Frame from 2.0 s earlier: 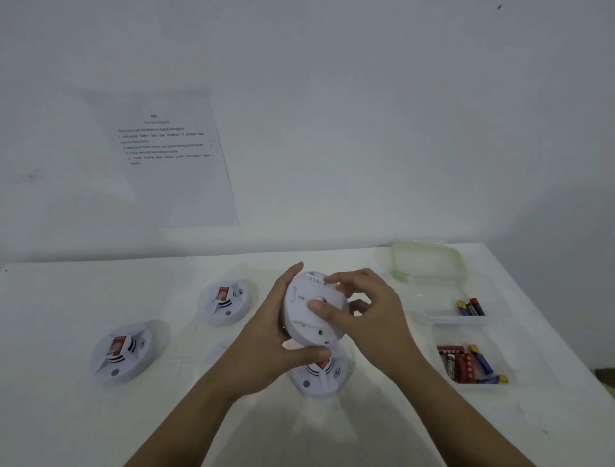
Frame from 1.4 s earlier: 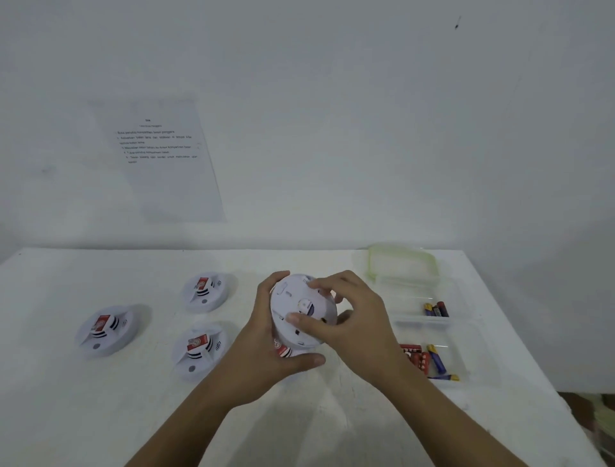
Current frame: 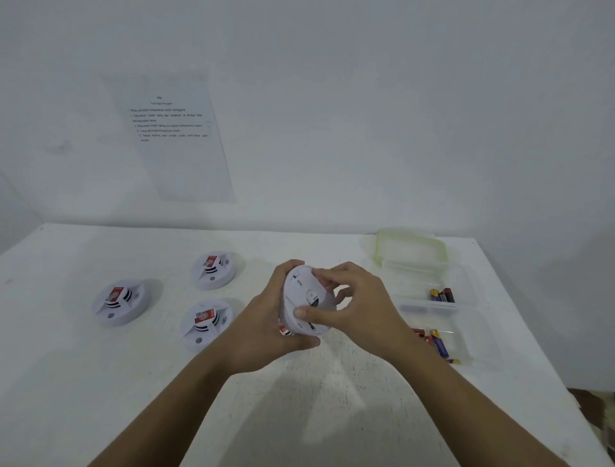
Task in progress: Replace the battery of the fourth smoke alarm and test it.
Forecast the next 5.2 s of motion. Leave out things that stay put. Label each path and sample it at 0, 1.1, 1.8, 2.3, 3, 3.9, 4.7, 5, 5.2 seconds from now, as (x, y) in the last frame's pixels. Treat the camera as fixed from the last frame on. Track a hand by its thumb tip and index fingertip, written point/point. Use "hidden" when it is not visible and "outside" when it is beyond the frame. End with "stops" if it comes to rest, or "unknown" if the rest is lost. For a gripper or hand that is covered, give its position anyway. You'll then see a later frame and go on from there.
white round smoke alarm: (306, 301) (304, 315) (304, 315) (286, 311) (283, 323) (329, 302) (369, 299) (377, 308) (381, 309)
white battery cover plate: (310, 300) (310, 314) (319, 312) (350, 295) (340, 382) stops
black AA battery: hidden hidden hidden (302, 325) (298, 339) (352, 325) (406, 305) (462, 312) (469, 326)
blue and yellow AA battery: hidden hidden hidden (294, 315) (291, 328) (339, 310) (378, 305) (384, 314) (388, 314)
left hand: (324, 336)/(312, 265) (325, 356)/(311, 285) (323, 355)/(314, 279) (297, 353)/(285, 279) (294, 367)/(283, 290) (345, 348)/(328, 272) (387, 341)/(367, 267) (392, 350)/(375, 280) (395, 351)/(380, 281)
right hand: (296, 312)/(308, 268) (297, 326)/(308, 291) (306, 316)/(320, 285) (354, 283)/(348, 261) (334, 348)/(323, 333) (347, 303)/(357, 304) (399, 293)/(413, 285) (450, 296)/(457, 298) (454, 312)/(459, 311)

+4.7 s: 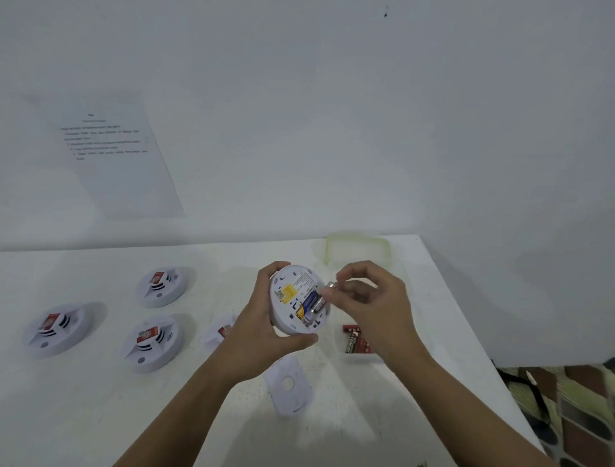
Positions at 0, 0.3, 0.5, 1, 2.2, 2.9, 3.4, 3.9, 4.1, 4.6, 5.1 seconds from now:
white round smoke alarm: (299, 299) (311, 308) (316, 309) (320, 309) (282, 303) (294, 311) (291, 306) (292, 308) (294, 302) (317, 298) (340, 293)
black AA battery: (320, 301) (379, 305) (392, 318) hidden (391, 330) stops
blue and yellow AA battery: (307, 304) (317, 313) (323, 312) (328, 315) (292, 305) (301, 314) (300, 308) (302, 311) (304, 306) (326, 302) (349, 296)
left hand: (318, 339)/(296, 270) (326, 347)/(308, 281) (331, 348)/(314, 282) (333, 349)/(319, 280) (304, 340)/(278, 274) (312, 347)/(291, 280) (309, 342)/(288, 277) (314, 343)/(290, 276) (315, 337)/(291, 272) (336, 332)/(318, 268) (357, 326)/(339, 264)
right hand: (325, 291)/(338, 283) (380, 290)/(385, 291) (389, 305)/(392, 304) (387, 314)/(382, 307) (287, 315)/(298, 298) (300, 321)/(309, 302) (295, 314)/(307, 302) (298, 308)/(309, 302) (300, 305)/(310, 296) (322, 300)/(332, 295) (345, 299)/(354, 290)

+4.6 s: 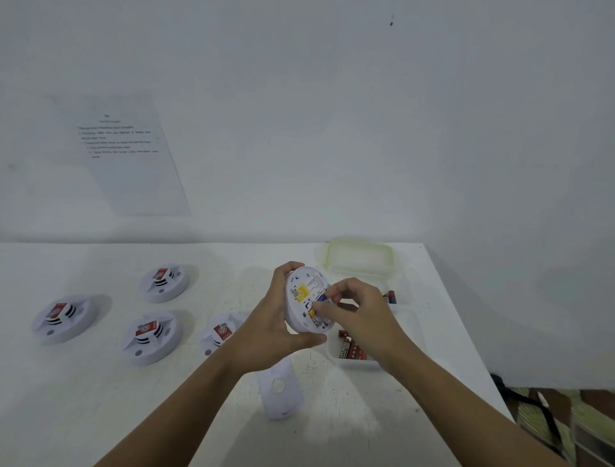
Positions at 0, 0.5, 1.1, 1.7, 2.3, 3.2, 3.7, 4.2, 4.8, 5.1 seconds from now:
white round smoke alarm: (309, 300) (334, 297) (347, 299) (337, 292) (325, 295) (324, 281) (321, 279) (320, 271) (314, 292) (306, 284)
blue and yellow AA battery: (318, 304) (345, 299) (359, 302) (354, 304) (389, 339) stops
blue and yellow AA battery: hidden hidden hidden hidden hidden hidden hidden (348, 262) (327, 303) (319, 294)
left hand: (327, 336)/(312, 270) (349, 331)/(334, 268) (361, 331)/(348, 270) (353, 325)/(342, 264) (337, 332)/(323, 268) (337, 314)/(322, 256) (332, 310)/(320, 255) (336, 303)/(315, 246) (338, 326)/(307, 262) (327, 317)/(300, 254)
right hand: (315, 303)/(326, 298) (339, 303)/(349, 295) (350, 313)/(355, 299) (357, 308)/(345, 301) (378, 307)/(375, 307) (373, 284)/(375, 281) (378, 289)/(370, 286) (357, 253)/(362, 254) (331, 290)/(333, 292) (331, 276)/(321, 288)

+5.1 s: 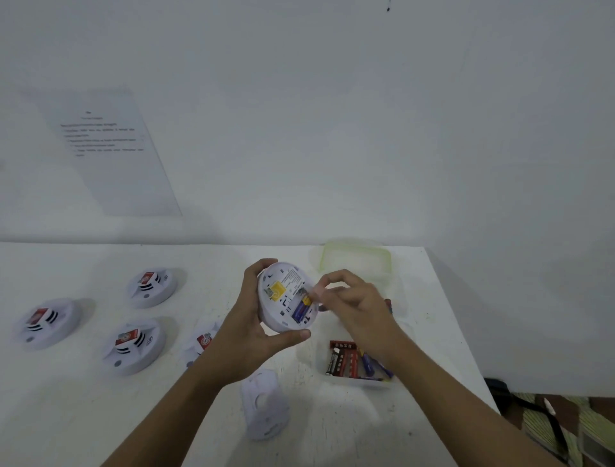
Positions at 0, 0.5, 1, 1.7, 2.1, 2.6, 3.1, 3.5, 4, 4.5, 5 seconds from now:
white round smoke alarm: (288, 298) (279, 292) (287, 292) (291, 289) (283, 308) (281, 312) (285, 315) (287, 312) (279, 310) (219, 335) (179, 359)
blue and yellow AA battery: (303, 308) (292, 302) (299, 303) (305, 302) (298, 322) (295, 325) (300, 330) (297, 328) (294, 327) (236, 350) (193, 372)
red AA battery: hidden hidden hidden (317, 273) (312, 293) (309, 295) (298, 316) (295, 324) (288, 317) (228, 341) (186, 364)
left hand: (310, 334)/(283, 264) (296, 327)/(277, 263) (303, 325)/(285, 265) (310, 328)/(285, 259) (305, 349)/(281, 277) (301, 352)/(279, 281) (303, 353)/(284, 285) (305, 352)/(288, 281) (299, 353)/(278, 272) (236, 382)/(218, 297) (191, 407)/(176, 322)
right hand: (317, 288)/(307, 300) (342, 301)/(340, 310) (355, 309)/(343, 316) (325, 268)/(324, 255) (318, 283)/(315, 271) (310, 295)/(313, 294) (297, 318)/(300, 304) (294, 326)/(289, 315) (280, 327)/(296, 288) (260, 307)/(260, 311) (256, 423)/(259, 376)

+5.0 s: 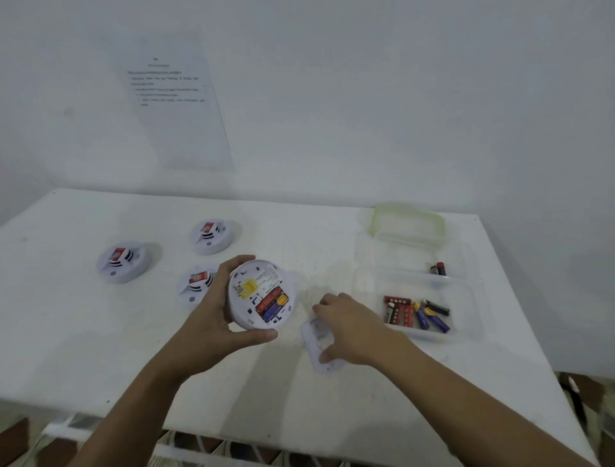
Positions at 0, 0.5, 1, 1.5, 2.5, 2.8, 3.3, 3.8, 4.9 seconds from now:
white round smoke alarm: (262, 295) (270, 281) (328, 257) (346, 253) (344, 252) (340, 252) (345, 251) (349, 252) (327, 246)
white battery cover plate: (322, 345) (329, 303) (360, 236) (355, 248) (350, 250) (346, 250) (349, 250) (354, 251) hidden
blue and yellow AA battery: (275, 307) (283, 294) (343, 271) hidden hidden hidden hidden hidden hidden
red AA battery: (268, 299) (278, 286) (336, 263) hidden hidden hidden hidden hidden hidden
left hand: (275, 336)/(258, 262) (283, 323)/(267, 252) (347, 297)/(325, 226) (368, 291)/(346, 220) (370, 288)/(339, 225) (362, 288)/(331, 231) (374, 287)/(348, 214) (376, 287)/(355, 214) (350, 284)/(326, 219)
right hand: (319, 359)/(319, 321) (323, 304)/(327, 291) (352, 231)/(338, 220) (344, 255)/(340, 228) (335, 258)/(337, 232) (331, 259)/(333, 231) (335, 247)/(350, 229) (340, 240)/(358, 232) (348, 229)/(334, 221)

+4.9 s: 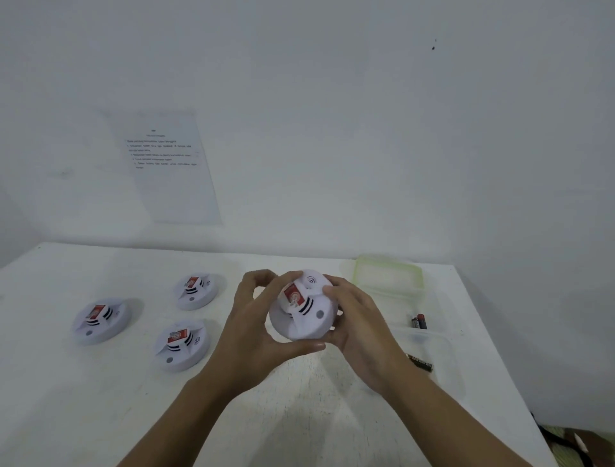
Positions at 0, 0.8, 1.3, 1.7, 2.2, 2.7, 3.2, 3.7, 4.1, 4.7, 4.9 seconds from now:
white round smoke alarm: (304, 305) (274, 313) (242, 317) (222, 307) (221, 302) (222, 298) (224, 295) (232, 286) stops
left hand: (325, 345)/(302, 279) (274, 338)/(259, 279) (242, 344)/(234, 289) (219, 330)/(215, 280) (217, 325)/(217, 274) (219, 324)/(219, 269) (221, 319)/(220, 267) (221, 315)/(220, 261) (220, 318)/(220, 260) (218, 316)/(223, 264) (217, 313)/(223, 263)
right hand: (324, 287)/(311, 279) (288, 330)/(289, 282) (235, 363)/(257, 287) (212, 343)/(238, 279) (214, 337)/(240, 276) (218, 335)/(240, 270) (221, 332)/(241, 269) (227, 320)/(248, 260) (228, 321)/(247, 259) (228, 319)/(242, 262) (234, 315)/(244, 261)

